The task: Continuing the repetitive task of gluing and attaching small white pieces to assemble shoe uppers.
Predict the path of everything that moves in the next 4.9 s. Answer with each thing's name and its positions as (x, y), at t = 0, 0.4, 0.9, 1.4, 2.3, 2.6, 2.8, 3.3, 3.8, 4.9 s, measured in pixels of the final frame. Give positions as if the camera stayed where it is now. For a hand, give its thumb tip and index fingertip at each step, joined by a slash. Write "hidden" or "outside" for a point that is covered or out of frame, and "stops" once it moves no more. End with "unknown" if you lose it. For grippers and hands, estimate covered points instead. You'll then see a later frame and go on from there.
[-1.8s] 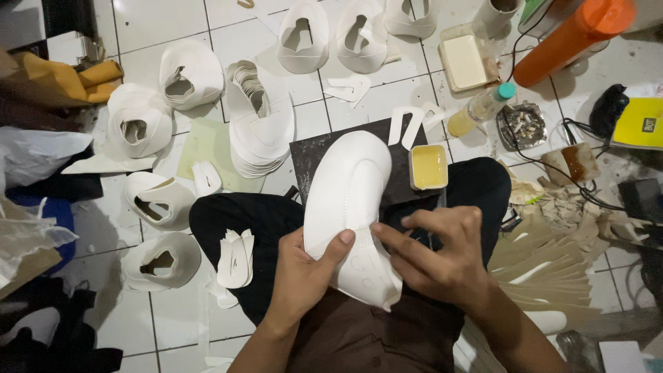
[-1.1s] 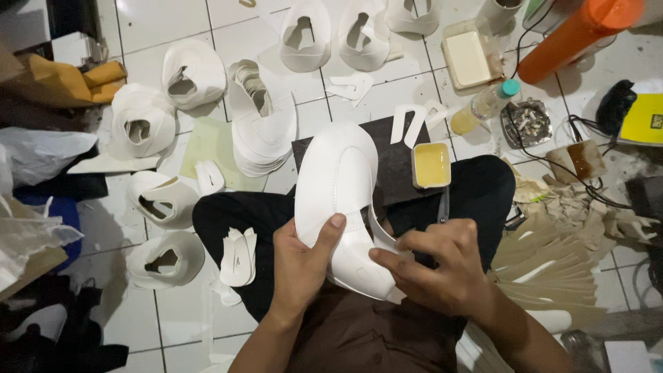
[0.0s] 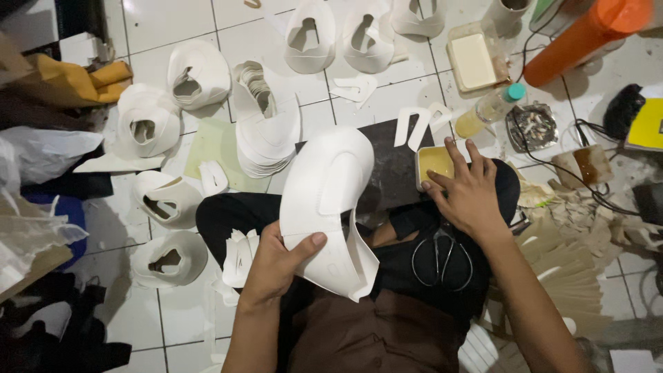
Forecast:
white shoe upper: (327, 210) (327, 211) (344, 223) (331, 220) (319, 56) outside outside stops
left hand: (330, 238)/(322, 228) (333, 241)/(327, 235) (345, 252)/(350, 241) (331, 233)/(338, 228) (271, 43)/(286, 36) outside (315, 60)/(317, 54) (430, 207)/(418, 148) (429, 203)/(418, 151) (279, 247)/(265, 240)
right hand: (425, 189)/(432, 182) (433, 205)/(445, 200) (375, 247)/(361, 240) (377, 263)/(367, 267) (457, 228)/(470, 210) (469, 215)/(479, 199) (468, 205)/(478, 186) (451, 198)/(450, 165) (474, 207)/(456, 196) (419, 217)/(445, 192)

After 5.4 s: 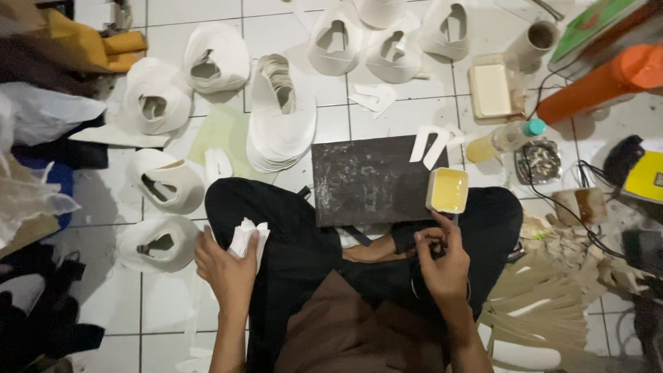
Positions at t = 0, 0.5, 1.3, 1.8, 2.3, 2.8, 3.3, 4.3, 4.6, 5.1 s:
white U-shaped piece: (430, 144) (430, 144) (419, 192) (426, 204) (416, 200) (409, 209) (401, 196) (398, 173) stops
white U-shaped piece: (369, 96) (369, 96) (369, 96) (369, 96) (369, 96) (369, 96) (369, 96) (376, 93) (385, 99) (359, 99)
left hand: (260, 241)/(210, 232) (413, 140)/(399, 127) (395, 216)/(412, 218) (382, 223)/(397, 207) (382, 220)/(388, 205) (373, 204)/(386, 196) (376, 208)/(375, 191) (375, 113)/(376, 103) (386, 116)/(378, 103) (357, 81)/(357, 84)
right hand: (422, 242)/(436, 220) (455, 230)/(502, 213) (437, 201)/(452, 173) (424, 219)/(491, 186) (444, 204)/(478, 165) (431, 211)/(471, 167) (421, 203)/(458, 168) (430, 194)/(445, 162) (437, 225)/(451, 199) (445, 204)/(457, 177)

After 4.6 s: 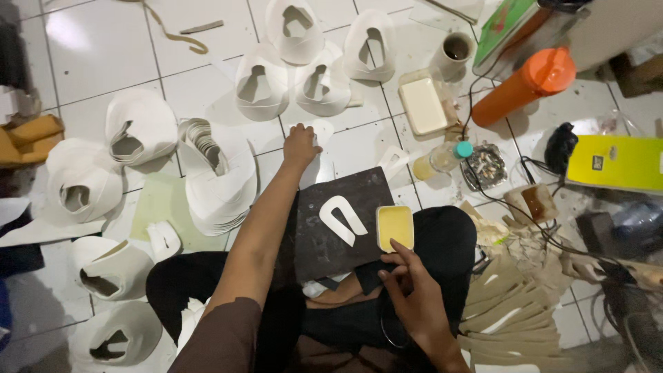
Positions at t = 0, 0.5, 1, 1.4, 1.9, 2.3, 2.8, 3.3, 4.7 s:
white shoe upper: (261, 85) (261, 85) (261, 85) (262, 81) (233, 162) (288, 244) (293, 246) (292, 280) (322, 313)
white U-shaped piece: (322, 135) (282, 158) (387, 235) (408, 310) (422, 317) (418, 332) (398, 343) (361, 351) outside
left hand: (325, 153)/(314, 141) (273, 143)/(274, 147) (314, 183)/(320, 184) (263, 115)/(269, 98) (238, 222)/(259, 204) (301, 310)/(303, 296) (286, 224)/(242, 218) (279, 299)/(280, 296) (294, 367)/outside
right hand: (384, 279)/(393, 247) (379, 269)/(386, 235) (400, 231)/(396, 212) (410, 291)/(402, 283) (423, 292)/(422, 296) (416, 305)/(414, 304) (404, 320)/(402, 325) (394, 327)/(369, 318) outside

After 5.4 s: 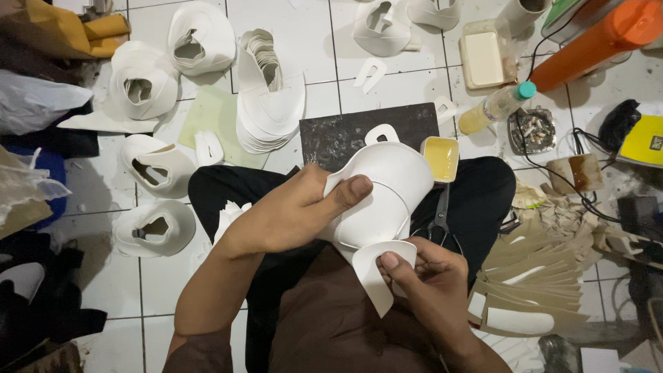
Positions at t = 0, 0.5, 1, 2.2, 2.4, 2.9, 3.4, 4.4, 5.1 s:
white shoe upper: (375, 197) (377, 201) (364, 213) (369, 227) (368, 217) (372, 215) (373, 227) (375, 225) (374, 232)
white U-shaped piece: (381, 270) (381, 270) (388, 261) (408, 257) (401, 255) (378, 251) (373, 261) (379, 238) (390, 233)
left hand: (367, 187)/(328, 221) (367, 196)/(333, 230) (279, 192)/(372, 223) (360, 267)/(360, 233) (368, 256)/(362, 231) (369, 259)/(351, 260) (368, 274)/(344, 269) (391, 259)/(375, 230) (380, 267)/(372, 239)
right hand: (387, 261)/(389, 273) (386, 259)/(388, 272) (381, 251)/(389, 252) (386, 257)/(396, 250) (380, 259)/(388, 254) (397, 257)/(411, 255) (401, 265)/(424, 265) (386, 227)/(424, 189) (395, 235)/(417, 182)

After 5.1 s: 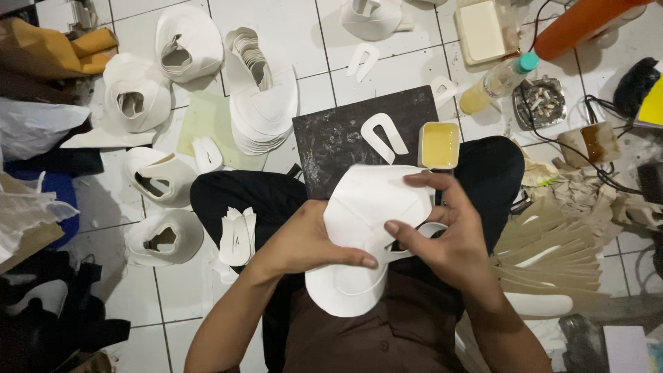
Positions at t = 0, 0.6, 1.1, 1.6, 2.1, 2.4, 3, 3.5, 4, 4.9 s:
white shoe upper: (369, 233) (355, 181) (345, 191) (343, 194) (347, 181) (343, 186) (339, 183) (327, 177) (337, 184) (332, 218)
white U-shaped piece: (385, 233) (385, 213) (373, 222) (374, 234) (379, 221) (376, 220) (373, 207) (361, 194) (363, 196) (346, 208)
left hand: (376, 270)/(368, 239) (351, 238)/(355, 210) (343, 219)/(324, 259) (356, 222)/(349, 228) (371, 213)/(352, 196) (362, 208)/(346, 198) (362, 200)/(346, 202) (345, 193)/(334, 199) (348, 197)/(353, 220) (315, 226)/(340, 207)
right hand: (390, 234)/(411, 177) (384, 230)/(380, 209) (378, 244)/(373, 226) (387, 245)/(373, 221) (371, 206)/(378, 196) (374, 214)/(377, 199) (381, 219)/(384, 206) (386, 231)/(389, 217) (366, 214)/(360, 215) (386, 227)/(416, 172)

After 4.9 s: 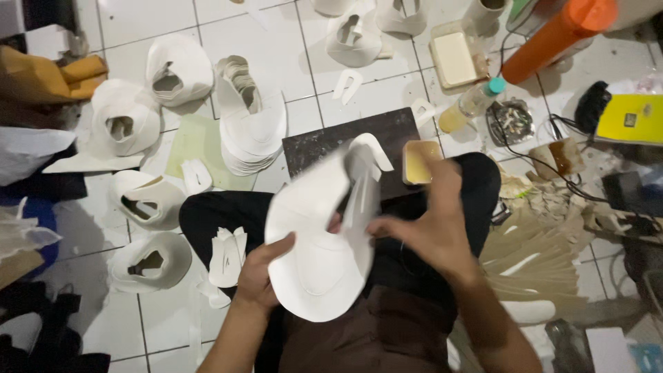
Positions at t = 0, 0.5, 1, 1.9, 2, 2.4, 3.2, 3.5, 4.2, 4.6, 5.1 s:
white shoe upper: (323, 233) (369, 218) (375, 230) (370, 242) (369, 238) (347, 225) (359, 242) (378, 236) (368, 223) (178, 143) (115, 108)
white U-shaped piece: (337, 223) (357, 222) (344, 229) (346, 226) (350, 227) (347, 229) (355, 248) (350, 237) hidden hidden hidden
left hand: (307, 241)/(330, 223) (314, 235)/(298, 205) (357, 249)/(348, 245) (291, 218)/(295, 193) (322, 226)/(306, 206) (334, 246)/(323, 213) (344, 261)/(347, 240) (323, 229)/(307, 195) (340, 272)/(336, 250) (153, 151)/(143, 129) (153, 147)/(116, 130)
right hand: (376, 239)/(401, 186) (379, 245)/(390, 228) (357, 272)/(372, 242) (370, 235)/(378, 223) (378, 221)/(384, 214) (357, 247)/(372, 222) (372, 254)/(372, 228) (378, 257)/(391, 218) (389, 247)/(387, 241) (394, 216)/(376, 213) (422, 222)/(413, 218)

